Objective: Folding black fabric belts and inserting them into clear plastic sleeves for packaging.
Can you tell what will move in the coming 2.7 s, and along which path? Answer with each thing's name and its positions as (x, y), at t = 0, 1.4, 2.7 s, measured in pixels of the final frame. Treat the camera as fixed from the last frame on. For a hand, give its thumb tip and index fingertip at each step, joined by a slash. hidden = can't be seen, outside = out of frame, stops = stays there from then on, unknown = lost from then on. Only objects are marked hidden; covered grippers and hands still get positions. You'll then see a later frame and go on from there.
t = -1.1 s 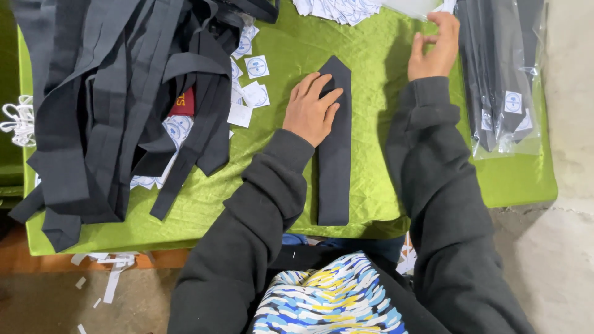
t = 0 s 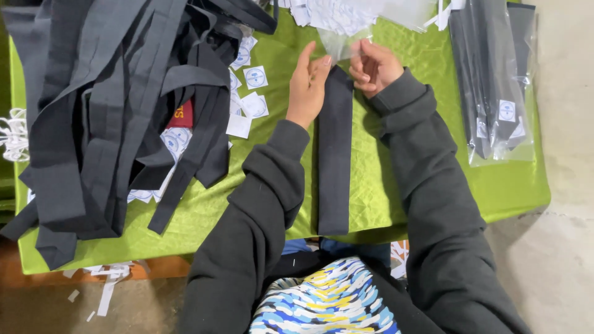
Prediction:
clear plastic sleeve: (342, 35) (317, 41) (318, 42)
left hand: (328, 60)/(314, 42) (306, 67)/(308, 69) (309, 75)/(310, 78)
right hand: (363, 41)/(357, 65) (331, 77)/(329, 48) (319, 75)/(324, 57)

